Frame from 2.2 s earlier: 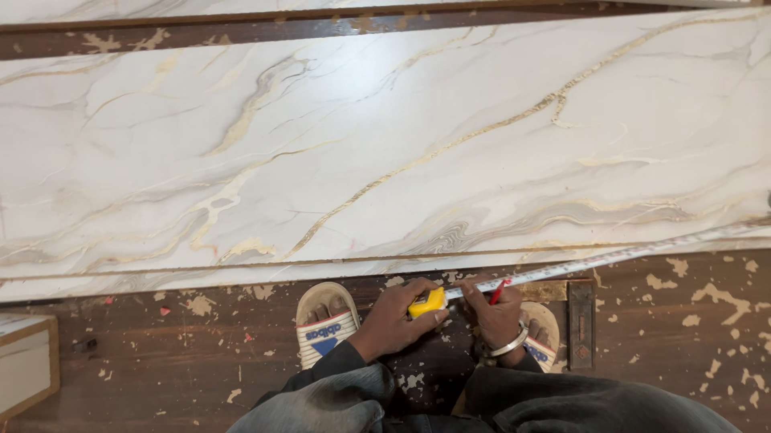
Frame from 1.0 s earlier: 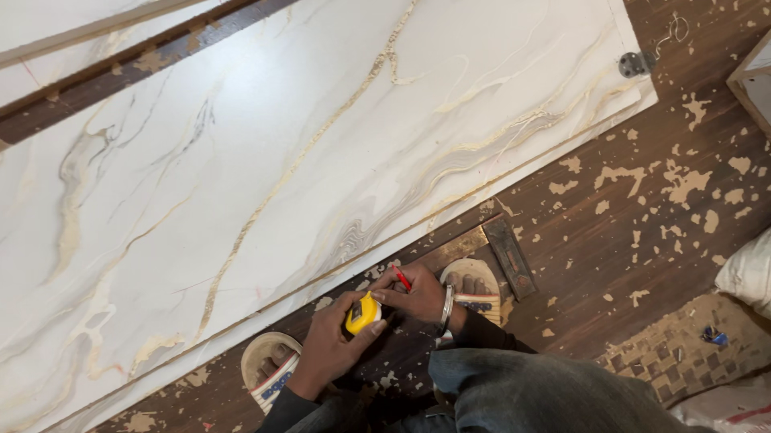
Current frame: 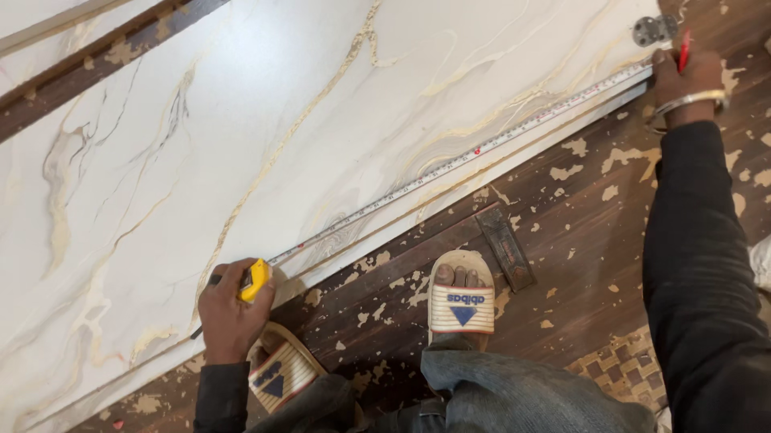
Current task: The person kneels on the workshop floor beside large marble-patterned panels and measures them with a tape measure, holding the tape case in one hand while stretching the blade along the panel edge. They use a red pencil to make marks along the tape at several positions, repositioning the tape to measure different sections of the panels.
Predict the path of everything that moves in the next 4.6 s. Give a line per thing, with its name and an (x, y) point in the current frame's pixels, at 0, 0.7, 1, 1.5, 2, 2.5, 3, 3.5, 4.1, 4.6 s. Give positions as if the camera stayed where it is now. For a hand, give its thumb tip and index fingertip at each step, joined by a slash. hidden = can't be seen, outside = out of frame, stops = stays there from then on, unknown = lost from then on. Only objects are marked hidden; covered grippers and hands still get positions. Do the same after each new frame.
yellow tape measure: (253, 280) (228, 292) (227, 295) (221, 296) stops
red pencil: (684, 52) (602, 85) (582, 147) (571, 130) (551, 131) (541, 141) (541, 135) (527, 139) (526, 141) (509, 197)
left hand: (267, 280)/(254, 262) (245, 285)/(228, 275) (241, 289)/(226, 280) (239, 290)/(225, 280) (234, 290)/(224, 282) (236, 287)/(225, 282) stops
right hand: (654, 42)/(653, 54) (590, 94)/(601, 47) (580, 104)/(548, 91) (553, 111)/(519, 99) (540, 123)/(499, 127) (513, 132)/(505, 138) (522, 126)/(502, 138) (503, 136)/(499, 143) (502, 138)/(499, 144) (482, 202)/(481, 207)

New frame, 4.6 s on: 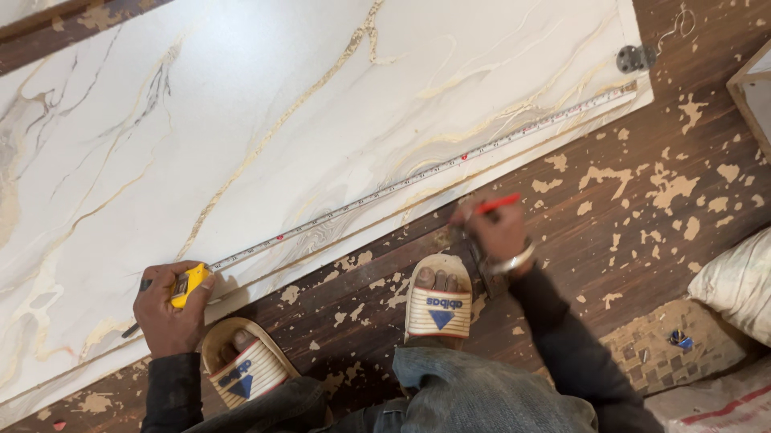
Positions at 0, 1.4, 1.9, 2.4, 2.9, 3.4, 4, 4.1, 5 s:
red pencil: (492, 206) (475, 233) (511, 161) (509, 158) (502, 187) (456, 206) (463, 194) (439, 209) (521, 152)
left hand: (209, 279)/(197, 268) (208, 278)/(198, 267) (209, 279)/(195, 265) (211, 278)/(191, 267) (209, 275)/(184, 263) stops
right hand: (466, 209)/(464, 213) (456, 233)/(453, 237) (489, 156)/(486, 157) (485, 158)/(483, 158) (485, 179)/(475, 190) (451, 203)/(460, 181) (456, 199)/(464, 194) (446, 208)/(452, 195) (512, 143)/(494, 158)

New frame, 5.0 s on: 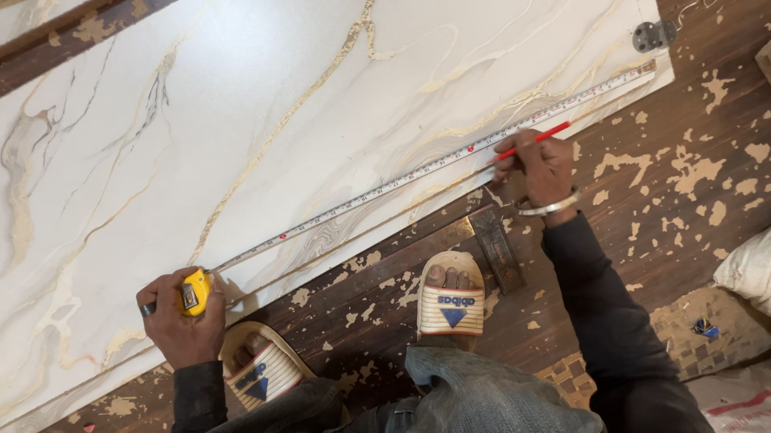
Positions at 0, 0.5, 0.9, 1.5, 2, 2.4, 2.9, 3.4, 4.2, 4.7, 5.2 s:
yellow tape measure: (194, 292) (192, 297) (192, 298) (192, 299) (191, 299) (189, 300) (191, 299) (195, 297) (209, 300) stops
red pencil: (531, 142) (515, 148) (516, 148) (516, 147) (516, 147) (515, 148) (516, 148) (521, 164) (447, 277) (449, 273) (454, 268)
left hand: (214, 288)/(192, 273) (211, 292)/(192, 283) (210, 295)/(192, 284) (209, 292)/(192, 283) (209, 292)/(192, 284) (208, 295)/(193, 284) (210, 295)/(193, 279) (210, 294)/(195, 275) (225, 287)/(210, 286) (224, 285)/(216, 280) (228, 281)/(215, 279)
right hand: (522, 133)/(503, 150) (488, 154)/(489, 151) (490, 153)/(489, 150) (490, 152)/(491, 149) (488, 153)/(489, 151) (488, 153)/(488, 152) (488, 153)/(489, 150) (492, 162)/(494, 164) (427, 288)/(425, 285) (427, 284)/(427, 281) (433, 278)/(432, 277)

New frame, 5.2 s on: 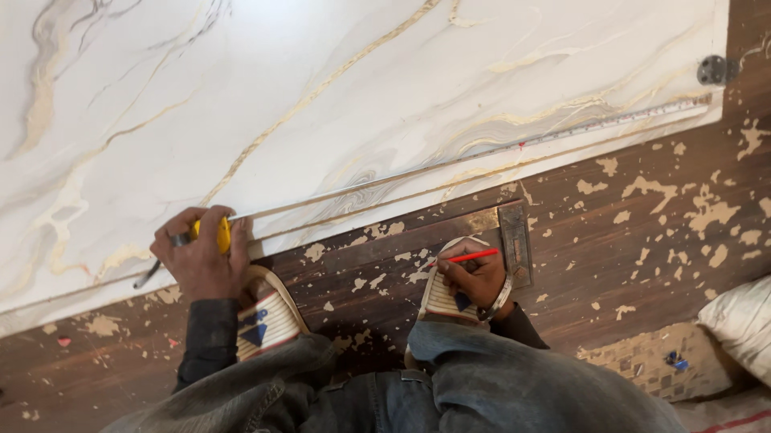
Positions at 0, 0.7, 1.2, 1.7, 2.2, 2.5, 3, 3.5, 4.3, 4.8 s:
yellow tape measure: (214, 233) (193, 237) (96, 263) (97, 264) (100, 268) (104, 271) (108, 275) (112, 278) stops
red pencil: (467, 256) (471, 254) (472, 253) (478, 248) (433, 211) (421, 203) (399, 208) (373, 209) stops
left hand: (241, 221)/(229, 216) (215, 229)/(202, 224) (114, 262)/(100, 260) (116, 261)/(103, 260) (118, 265)/(111, 259) (125, 268)/(119, 261) (133, 265)/(127, 265) (137, 266)/(131, 268) (137, 263)/(131, 264) (133, 279)/(130, 275)
right hand: (445, 262)/(444, 260) (449, 258)/(447, 256) (449, 257)/(447, 257) (451, 252)/(450, 251) (407, 210)/(407, 208) (395, 205)/(396, 200) (371, 211)/(372, 206) (349, 207)/(348, 201) stops

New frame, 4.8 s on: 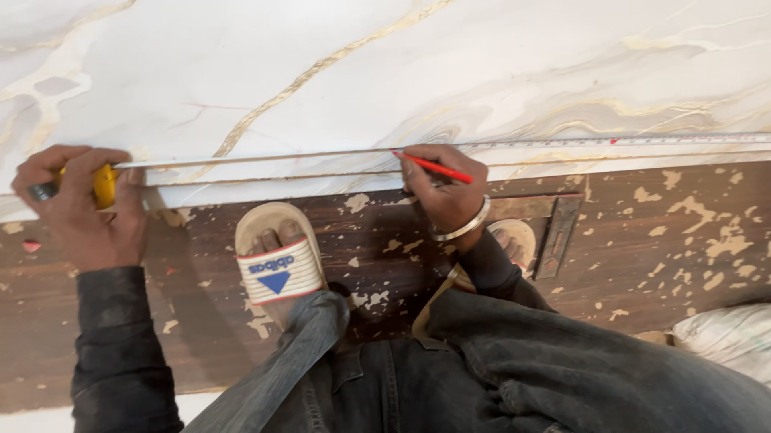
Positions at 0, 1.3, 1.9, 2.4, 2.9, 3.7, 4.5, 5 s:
yellow tape measure: (102, 185) (98, 171) (102, 179) (103, 181) (104, 180) (112, 177) (66, 172) outside
red pencil: (434, 167) (436, 168) (437, 169) (437, 170) (438, 170) (464, 195) (306, 291) (303, 184)
left hand: (126, 187)/(122, 181) (121, 171)/(114, 167) (132, 170)/(124, 165) (131, 171)/(123, 164) (132, 173)/(125, 169) (145, 173)/(134, 165) (94, 167)/(77, 148) outside
right hand: (408, 158)/(408, 154) (409, 156)/(408, 154) (416, 157)/(412, 150) (416, 156)/(411, 151) (417, 156)/(412, 153) (438, 188)/(432, 187) (279, 299)/(274, 290) (281, 181)/(271, 179)

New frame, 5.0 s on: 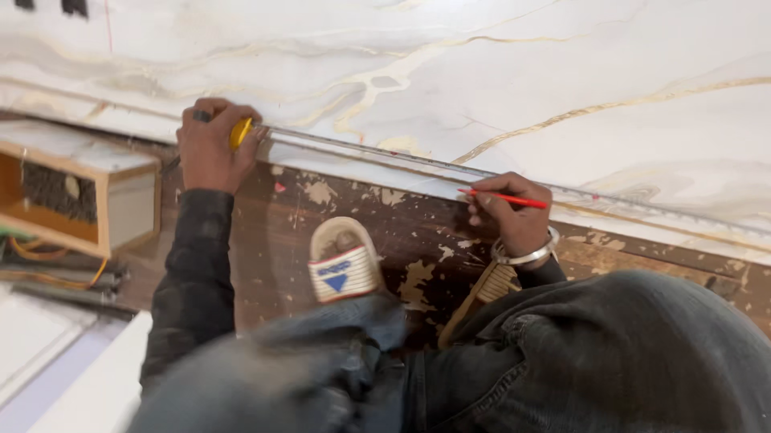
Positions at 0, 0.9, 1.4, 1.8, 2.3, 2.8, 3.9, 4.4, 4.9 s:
yellow tape measure: (240, 132) (242, 132) (219, 128) (218, 127) (220, 127) (220, 126) (221, 122) (194, 108) (96, 82)
red pencil: (506, 198) (459, 232) (434, 179) (426, 177) (433, 176) (434, 174) (400, 247) (399, 240) (428, 240)
left hand: (259, 133)/(254, 118) (264, 132)/(258, 118) (238, 129)/(234, 118) (239, 127)/(234, 115) (240, 124)/(235, 113) (241, 124)/(237, 113) (242, 119)/(235, 107) (217, 110)/(207, 92) (123, 87)/(111, 73)
right hand: (487, 191)/(479, 188) (434, 218)/(428, 214) (417, 165)/(419, 159) (411, 167)/(412, 159) (415, 160)/(417, 160) (418, 161)/(418, 160) (386, 252)/(383, 247) (385, 241)/(381, 233) (409, 238)/(408, 231)

